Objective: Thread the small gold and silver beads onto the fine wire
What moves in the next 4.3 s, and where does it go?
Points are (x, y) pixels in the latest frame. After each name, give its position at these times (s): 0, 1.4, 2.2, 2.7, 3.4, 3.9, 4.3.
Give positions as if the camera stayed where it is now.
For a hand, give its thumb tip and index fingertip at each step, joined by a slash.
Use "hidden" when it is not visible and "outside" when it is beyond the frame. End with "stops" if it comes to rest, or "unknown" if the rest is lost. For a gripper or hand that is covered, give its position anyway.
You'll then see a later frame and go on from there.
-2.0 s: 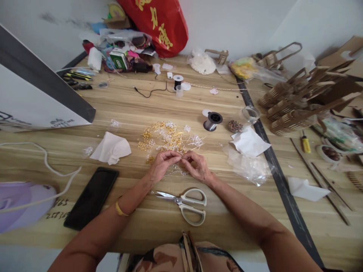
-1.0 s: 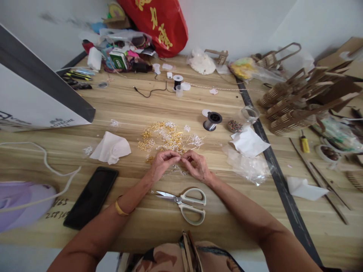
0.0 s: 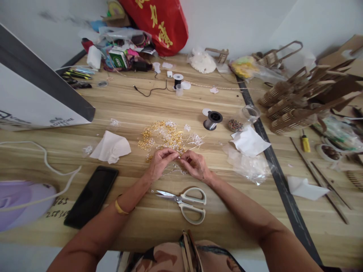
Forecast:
fine silver wire: (179, 156) (177, 152) (191, 146) (179, 156) (183, 146) (181, 144) (182, 149)
left hand: (180, 154)/(179, 156) (167, 145)/(166, 147) (174, 150)/(174, 151) (178, 156)/(179, 156) (181, 149)/(182, 151) stops
right hand: (181, 162)/(180, 161) (181, 160)/(180, 155) (195, 147)/(192, 146) (180, 165)/(179, 160) (188, 150)/(187, 144) (182, 150)/(182, 149) (184, 152)/(182, 151)

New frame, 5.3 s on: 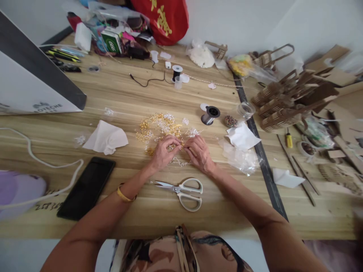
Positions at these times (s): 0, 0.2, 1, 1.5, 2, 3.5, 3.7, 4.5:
fine silver wire: (183, 145) (183, 146) (190, 143) (191, 142) (190, 145) (181, 147) stops
right hand: (185, 150)/(183, 149) (186, 151)/(184, 150) (195, 144)/(194, 145) (198, 142)/(197, 143) (196, 156)/(196, 157) (183, 151)/(182, 150) stops

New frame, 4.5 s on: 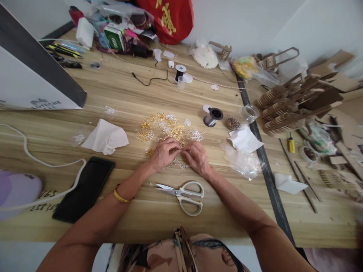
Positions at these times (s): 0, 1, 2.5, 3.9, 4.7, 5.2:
fine silver wire: (182, 150) (184, 148) (193, 146) stops
right hand: (184, 153)/(182, 151) (187, 149)/(186, 150) (196, 142)/(195, 143) (200, 140)/(200, 140) (197, 142)/(196, 142) (196, 142)/(195, 143)

